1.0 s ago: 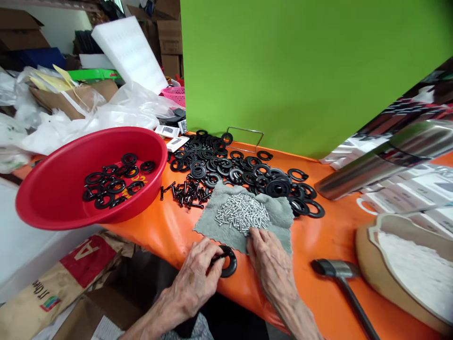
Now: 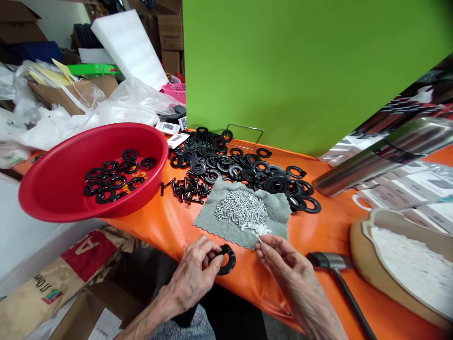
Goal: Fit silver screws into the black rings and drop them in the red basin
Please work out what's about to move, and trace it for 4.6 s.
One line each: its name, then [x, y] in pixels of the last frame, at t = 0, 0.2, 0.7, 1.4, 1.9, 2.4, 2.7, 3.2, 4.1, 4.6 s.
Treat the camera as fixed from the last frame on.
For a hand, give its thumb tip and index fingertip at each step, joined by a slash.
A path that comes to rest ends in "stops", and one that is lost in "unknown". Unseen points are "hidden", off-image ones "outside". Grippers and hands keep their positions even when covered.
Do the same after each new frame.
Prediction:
black ring: [224, 260] [226, 265] [227, 280] [219, 280] [213, 279] [215, 281] [218, 270] [225, 276] [220, 274] [214, 272]
silver screw: [258, 238] [254, 251] [243, 276] [229, 289] hidden hidden hidden hidden [230, 270] [222, 274]
left hand: [219, 256]/[222, 261] [223, 261]/[226, 266] [226, 278]/[225, 281] [215, 283]/[222, 289] [209, 282]/[219, 286] [213, 279]/[221, 282] [213, 268]/[218, 271] [225, 273]/[224, 278] [217, 271]/[217, 277] [212, 271]/[215, 278]
right hand: [260, 242]/[259, 239] [256, 251]/[254, 250] [246, 281]/[243, 278] [235, 295]/[232, 298] [226, 295]/[224, 273] [228, 297]/[223, 273] [234, 278]/[227, 257] [247, 257]/[245, 257] [233, 275]/[232, 281] [225, 280]/[217, 261]

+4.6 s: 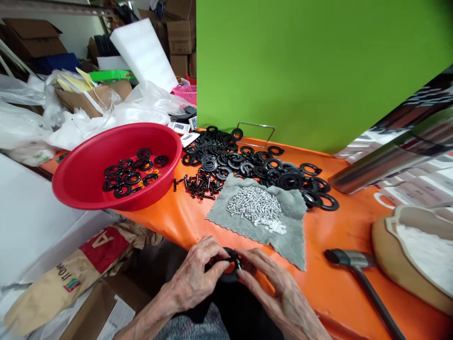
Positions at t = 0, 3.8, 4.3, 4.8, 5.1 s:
black-handled hammer: [366, 285] hidden hidden [360, 277] [348, 258]
black ring: [230, 262] [234, 254] [219, 234] [120, 160] hidden
left hand: [228, 261]/[232, 267] [241, 258]/[239, 260] [225, 233]/[228, 229] [128, 153]/[122, 154] [191, 194]/[193, 197]

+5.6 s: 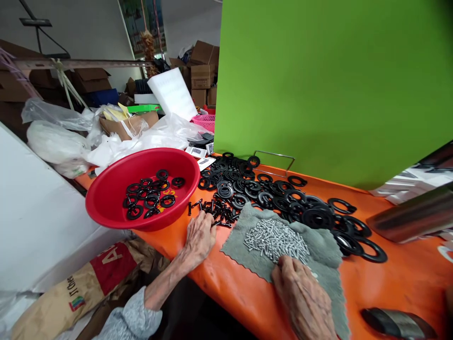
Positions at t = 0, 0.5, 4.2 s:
short black pin: hidden [236, 264] outside
left hand: [211, 226]/[215, 228] [234, 267]/[231, 277] [280, 336]/[268, 289]
right hand: [267, 262]/[272, 249] [283, 277]/[284, 278] outside

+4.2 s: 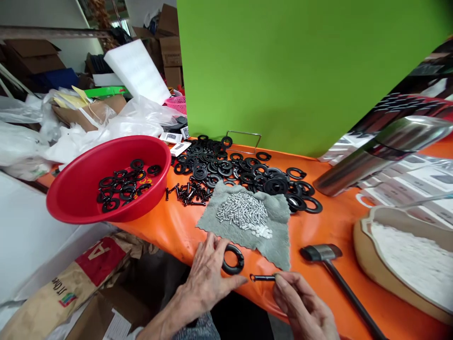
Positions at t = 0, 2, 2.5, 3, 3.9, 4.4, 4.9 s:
black ring: [232, 260] [233, 259] [232, 259] [234, 260] [225, 250] [228, 251] [223, 249]
short black pin: [264, 278] [232, 257] [231, 257] [234, 258] [224, 244] [226, 243] [221, 241]
left hand: [242, 279]/[234, 248] [233, 257]/[234, 264] [230, 256]/[234, 264] [230, 257]/[236, 264] [219, 245]/[222, 253] [223, 245]/[224, 250] [218, 244]/[220, 252]

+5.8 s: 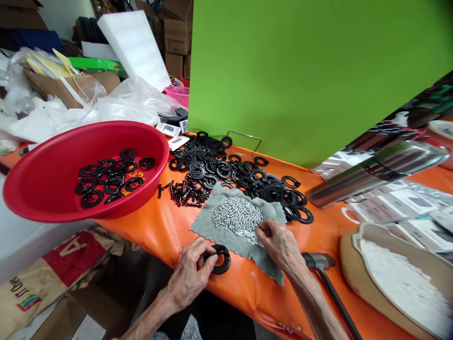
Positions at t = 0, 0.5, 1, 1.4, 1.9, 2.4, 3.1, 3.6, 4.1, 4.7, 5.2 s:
black ring: [220, 260] [219, 260] [225, 265] [232, 275] [230, 276] [228, 273] [223, 278] [225, 272] [225, 267] [219, 274] [223, 268]
short black pin: [217, 252] [217, 253] [224, 257] [231, 268] [228, 267] [228, 269] [225, 272] hidden hidden hidden hidden
silver screw: hidden hidden hidden [256, 274] [240, 273] [238, 276] [235, 273] [232, 271] [231, 263] hidden hidden
left hand: [215, 255]/[216, 262] [215, 255]/[216, 263] [220, 260]/[219, 265] [231, 270]/[227, 277] [226, 270]/[225, 277] [224, 271]/[229, 276] [220, 272]/[226, 276] [232, 280]/[236, 278] [229, 270]/[239, 267] [221, 284]/[230, 263] [221, 263]/[221, 267]
right hand: [258, 230]/[259, 234] [261, 265]/[263, 273] [260, 270]/[255, 270] [262, 280]/[255, 277] [243, 279]/[239, 283] [241, 279]/[238, 260] [234, 291]/[231, 270] [245, 273]/[240, 272] unknown

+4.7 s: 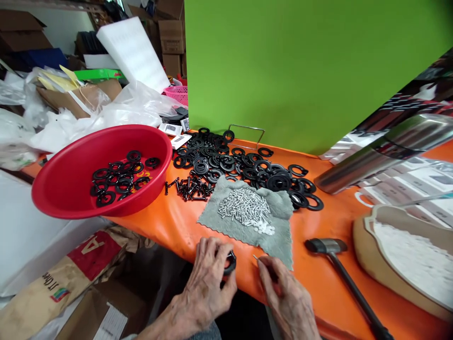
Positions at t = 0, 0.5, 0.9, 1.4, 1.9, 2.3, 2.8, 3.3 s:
left hand: [230, 272]/[238, 251] [228, 251]/[229, 255] [229, 259]/[231, 262] [227, 262]/[231, 267] [226, 258]/[226, 263] [225, 258]/[225, 263] [222, 260]/[222, 265] [220, 261]/[222, 268]
right hand: [259, 265]/[256, 262] [243, 261]/[240, 246] [232, 272]/[231, 249] [229, 274]/[227, 253] [251, 255]/[246, 245] [256, 235]/[251, 235] [240, 266]/[237, 257] [239, 272]/[235, 270]

